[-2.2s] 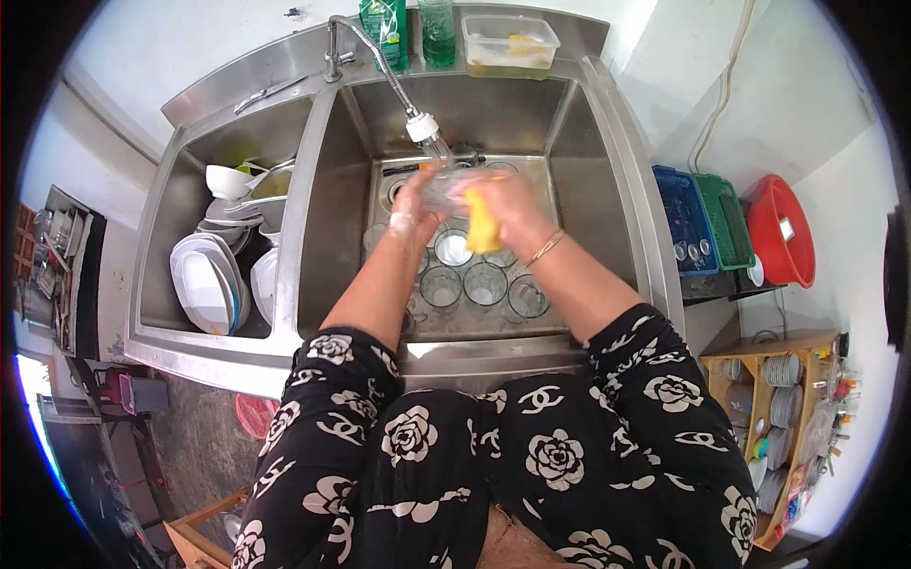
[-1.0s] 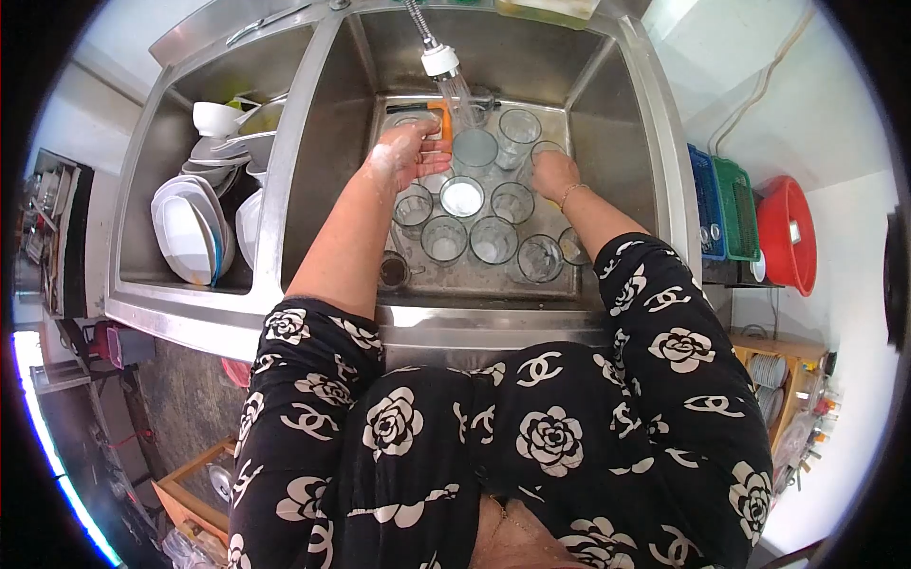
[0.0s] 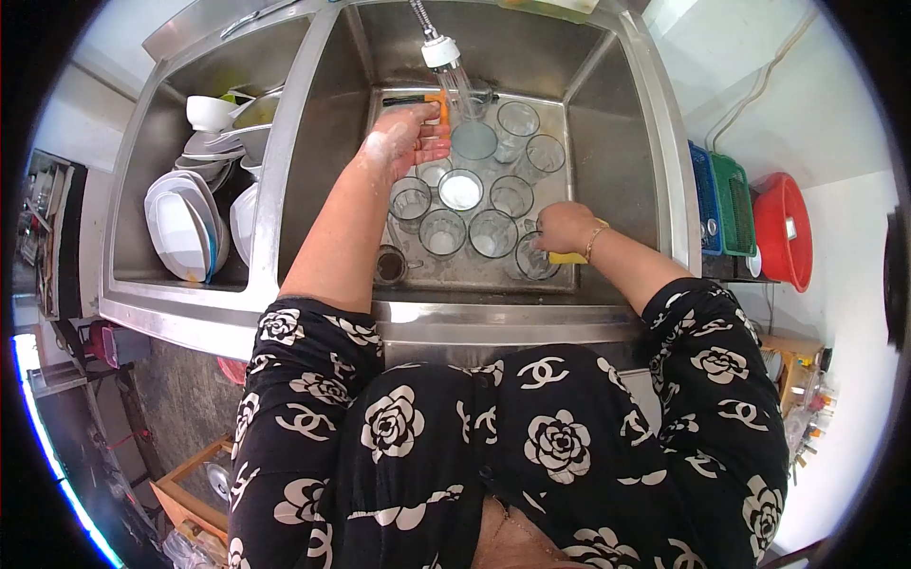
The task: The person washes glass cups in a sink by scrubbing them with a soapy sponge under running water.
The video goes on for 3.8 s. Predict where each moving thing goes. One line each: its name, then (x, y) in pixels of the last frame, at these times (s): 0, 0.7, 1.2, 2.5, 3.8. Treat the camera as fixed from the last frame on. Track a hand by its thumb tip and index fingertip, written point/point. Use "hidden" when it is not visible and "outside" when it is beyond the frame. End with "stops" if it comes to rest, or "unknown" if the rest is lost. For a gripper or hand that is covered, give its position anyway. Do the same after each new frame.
yellow sponge: (568, 256) (594, 238) (623, 203) (468, 140) (458, 140)
clear glass mug with handle: (548, 239) (550, 219) (567, 172) (439, 109) (413, 133)
left hand: (438, 105)/(441, 118) (414, 92)/(417, 103) (429, 94)/(429, 102) (392, 95)/(403, 119) (357, 88)/(343, 100)
right hand: (545, 244)/(552, 231) (562, 229)/(564, 229) (586, 185)/(591, 185) (439, 107)/(451, 110) (427, 96)/(430, 106)

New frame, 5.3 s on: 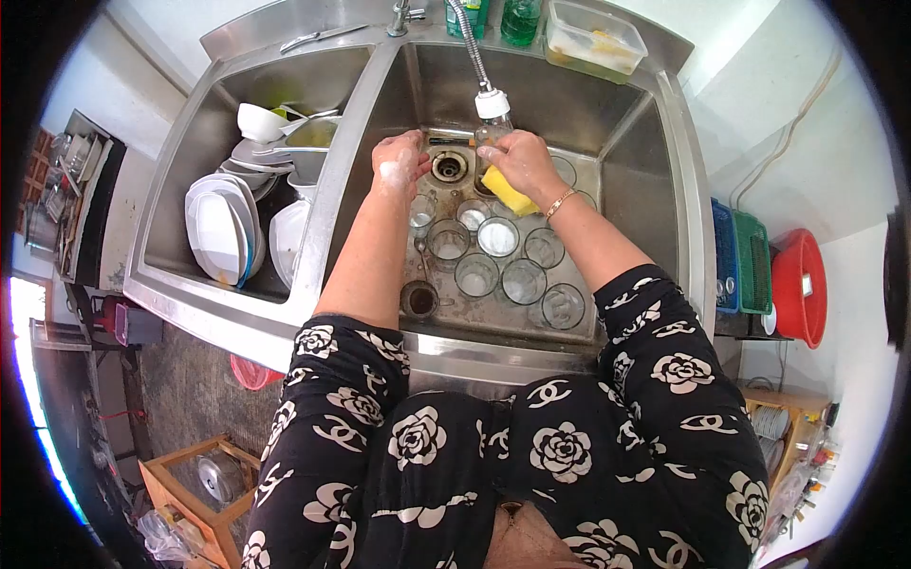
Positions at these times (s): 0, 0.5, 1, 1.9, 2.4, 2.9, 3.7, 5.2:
yellow sponge: (508, 192) (507, 188) (505, 196) (506, 188) (500, 184) (498, 180) (573, 87) (605, 6)
clear glass mug with handle: (488, 159) (495, 142) (483, 202) (483, 185) (485, 150) (451, 176) (434, 151) (432, 148)
left hand: (421, 131)/(409, 137) (424, 132)/(413, 139) (423, 131)/(412, 137) (410, 130)/(399, 135) (415, 130)/(407, 135) (458, 140)/(441, 154) (398, 127)/(404, 140) (397, 127)/(412, 138)
right hand: (483, 152)/(498, 156) (491, 154)/(501, 151) (463, 160)/(480, 164) (480, 142)/(495, 151) (478, 140)/(494, 145) (481, 141)/(477, 149) (583, 34)/(564, 31) outside/(614, 3)

